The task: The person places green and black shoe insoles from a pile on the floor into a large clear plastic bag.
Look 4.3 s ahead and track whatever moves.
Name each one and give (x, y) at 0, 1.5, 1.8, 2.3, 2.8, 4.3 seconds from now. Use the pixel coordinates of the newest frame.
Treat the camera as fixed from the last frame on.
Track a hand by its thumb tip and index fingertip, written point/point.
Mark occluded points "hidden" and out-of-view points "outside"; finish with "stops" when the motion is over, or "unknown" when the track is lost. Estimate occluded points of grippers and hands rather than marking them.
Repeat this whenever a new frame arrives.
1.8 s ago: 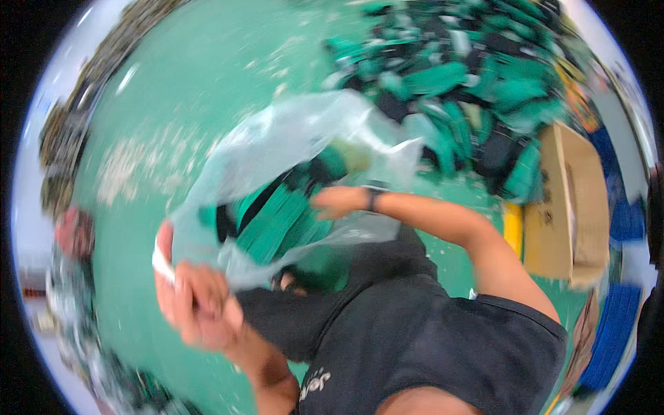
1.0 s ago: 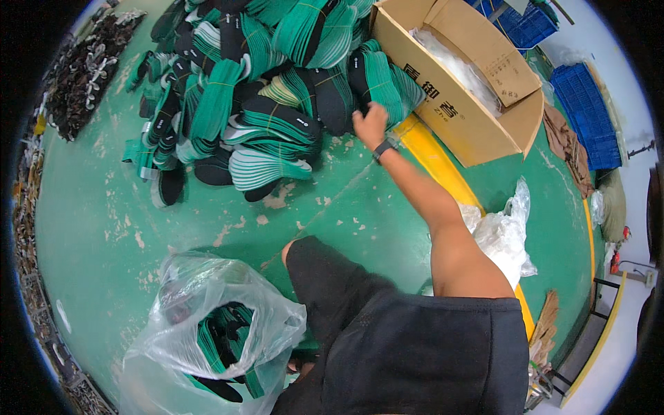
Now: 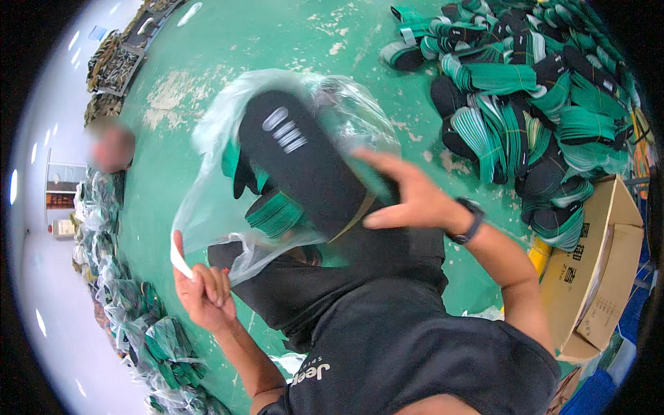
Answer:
large clear plastic bag: (280, 166) (334, 157) (329, 162) (333, 151) (307, 141) (309, 144)
green and black insole bundle: (496, 78) (505, 87) (526, 90) (508, 94) (312, 199) (346, 167)
left hand: (192, 271)/(177, 236) (154, 257)/(162, 258) (181, 265)/(170, 262) (275, 151)/(272, 148) (266, 97)/(258, 89) (152, 196)/(162, 192)
right hand: (375, 222)/(370, 155) (509, 75)/(522, 96) (530, 85)/(534, 103) (539, 103)/(533, 90) (302, 188)/(304, 150) (400, 133)/(405, 127)

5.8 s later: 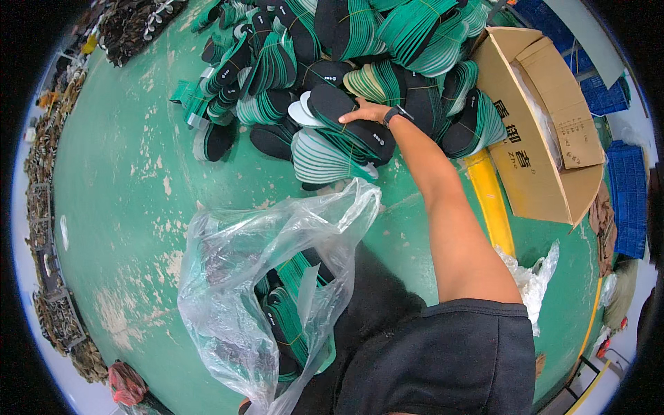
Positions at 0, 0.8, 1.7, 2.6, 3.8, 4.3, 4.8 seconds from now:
large clear plastic bag: (270, 290) (269, 306) (264, 363) (266, 307) (267, 296) (264, 298) (271, 316)
green and black insole bundle: (348, 116) (386, 166) (317, 301) (244, 319) stops
green and black insole bundle: (342, 143) (342, 143) (342, 143) (342, 143) (345, 130) (415, 207) (409, 206)
right hand: (343, 121)/(353, 109) (386, 195)/(408, 155) (361, 328)/(325, 292) (342, 186)/(343, 172) (343, 142)/(358, 119) (412, 224)/(433, 195) (404, 215)/(425, 182)

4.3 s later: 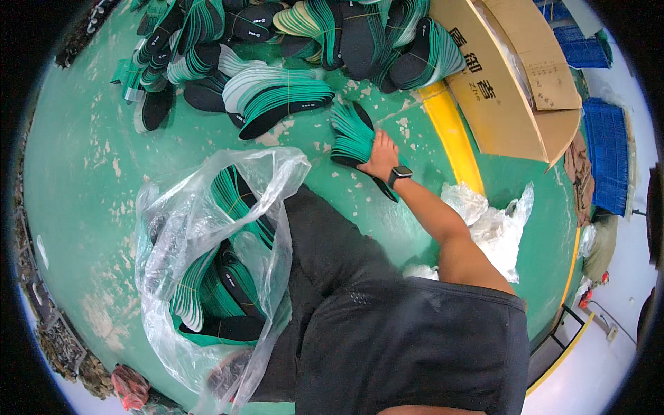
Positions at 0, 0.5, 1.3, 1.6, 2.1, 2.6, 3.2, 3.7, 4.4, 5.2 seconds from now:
large clear plastic bag: (216, 265) (218, 282) (210, 308) (213, 294) (219, 257) (201, 248) (190, 344) (182, 348) (194, 281) hidden
green and black insole bundle: (361, 145) (355, 146) (243, 322) (255, 289) stops
green and black insole bundle: (278, 99) (278, 99) (278, 99) (278, 99) (261, 101) (358, 134) (235, 316) (205, 285) (197, 242) (197, 242)
green and black insole bundle: (211, 91) (211, 91) (211, 91) (211, 91) (211, 91) (211, 91) (211, 91) (211, 91) (211, 91) (223, 97)
left hand: outside outside outside outside outside outside outside outside outside/(216, 414) unknown
right hand: (361, 164)/(381, 132) (352, 156)/(370, 118) (252, 315)/(215, 307) (203, 210)/(191, 192) (273, 113)/(270, 67) (348, 151)/(365, 113) (248, 318)/(180, 317) (201, 318)/(166, 316) (155, 141)/(155, 151) (221, 99)/(238, 56)

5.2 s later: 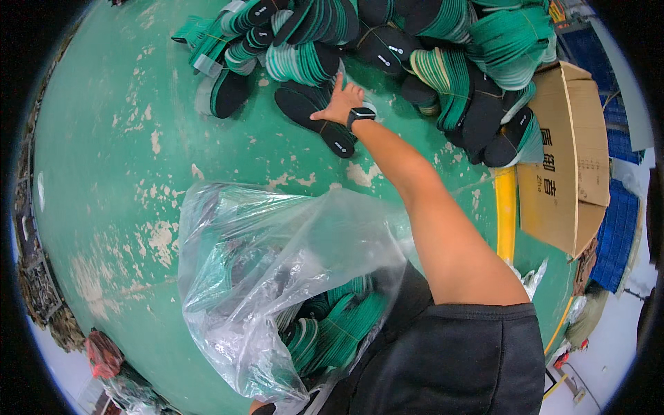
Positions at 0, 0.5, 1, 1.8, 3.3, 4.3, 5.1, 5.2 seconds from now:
large clear plastic bag: hidden hidden (295, 296) outside (271, 389) outside hidden hidden
green and black insole bundle: (316, 116) (391, 148) (422, 185) (332, 404) outside hidden hidden hidden
right hand: (313, 117)/(343, 73) (388, 167)/(408, 125) (415, 201)/(449, 180) (354, 392)/(301, 405) (358, 307)/(369, 294) outside unknown

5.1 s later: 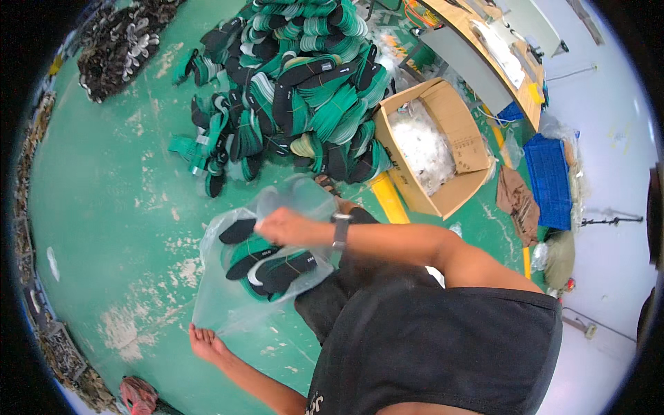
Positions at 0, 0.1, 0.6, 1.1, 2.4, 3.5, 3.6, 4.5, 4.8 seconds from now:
large clear plastic bag: (265, 254) (270, 226) (275, 184) (272, 203) (268, 208) (281, 219) (278, 215) (270, 223) (270, 215)
green and black insole bundle: (309, 70) (309, 70) (309, 70) (302, 76) (269, 249) stops
green and black insole bundle: (327, 81) (327, 81) (327, 81) (327, 81) (327, 81) (335, 103) (333, 101) (306, 225) (302, 216)
left hand: (188, 329)/(193, 330) (199, 306)/(204, 304) (201, 278)/(204, 276) (209, 267)/(203, 269) (218, 290)/(218, 283) (235, 299)/(237, 299) (233, 287)/(231, 288) (225, 300)/(223, 293) (227, 299)/(226, 292)
right hand: (259, 225)/(277, 238) (296, 175)/(310, 191) (328, 134)/(336, 143) (309, 74)/(315, 54) (282, 250)/(283, 228) (324, 104)/(321, 89) (323, 102)/(316, 86) (311, 222)/(301, 202) (305, 183)/(312, 174)

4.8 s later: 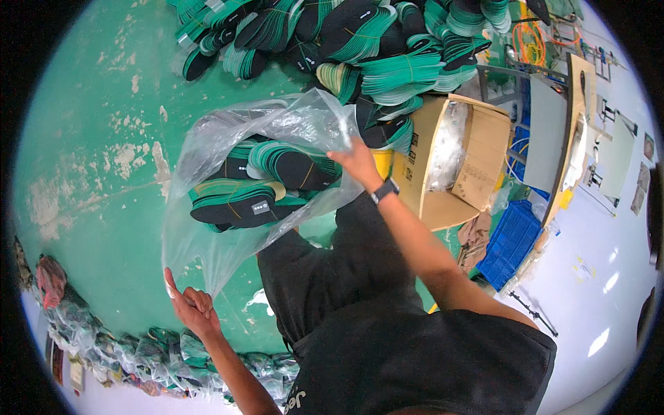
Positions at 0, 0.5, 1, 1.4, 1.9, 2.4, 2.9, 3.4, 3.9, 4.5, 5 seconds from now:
large clear plastic bag: (265, 182) (278, 192) (284, 164) (275, 160) (258, 188) (276, 180) (297, 163) (279, 166) (264, 171) (262, 185) (275, 161)
green and black insole bundle: (399, 76) (399, 76) (399, 76) (391, 69) (269, 166) (309, 163) stops
green and black insole bundle: (358, 31) (358, 31) (358, 31) (358, 31) (358, 31) (358, 31) (358, 31) (353, 29) (358, 34) (236, 204) (260, 216)
left hand: (171, 291)/(168, 270) (180, 299)/(194, 289) (171, 283)/(184, 276) (163, 294)/(168, 281) (182, 279)/(173, 254) (165, 287)/(164, 265) (174, 287)/(180, 284) (180, 315)/(188, 309) (178, 306)/(176, 294) (188, 292)/(184, 272) (201, 273)/(202, 264)
right hand: (332, 152)/(346, 142) (375, 211)/(377, 232) (419, 111)/(429, 105) (406, 74)/(397, 47) (337, 191)/(321, 101) (385, 159)/(422, 141) (407, 178)/(405, 202) (334, 43)/(377, 49) (370, 34)/(372, 35) (255, 204)/(243, 172) (376, 51)/(392, 42)

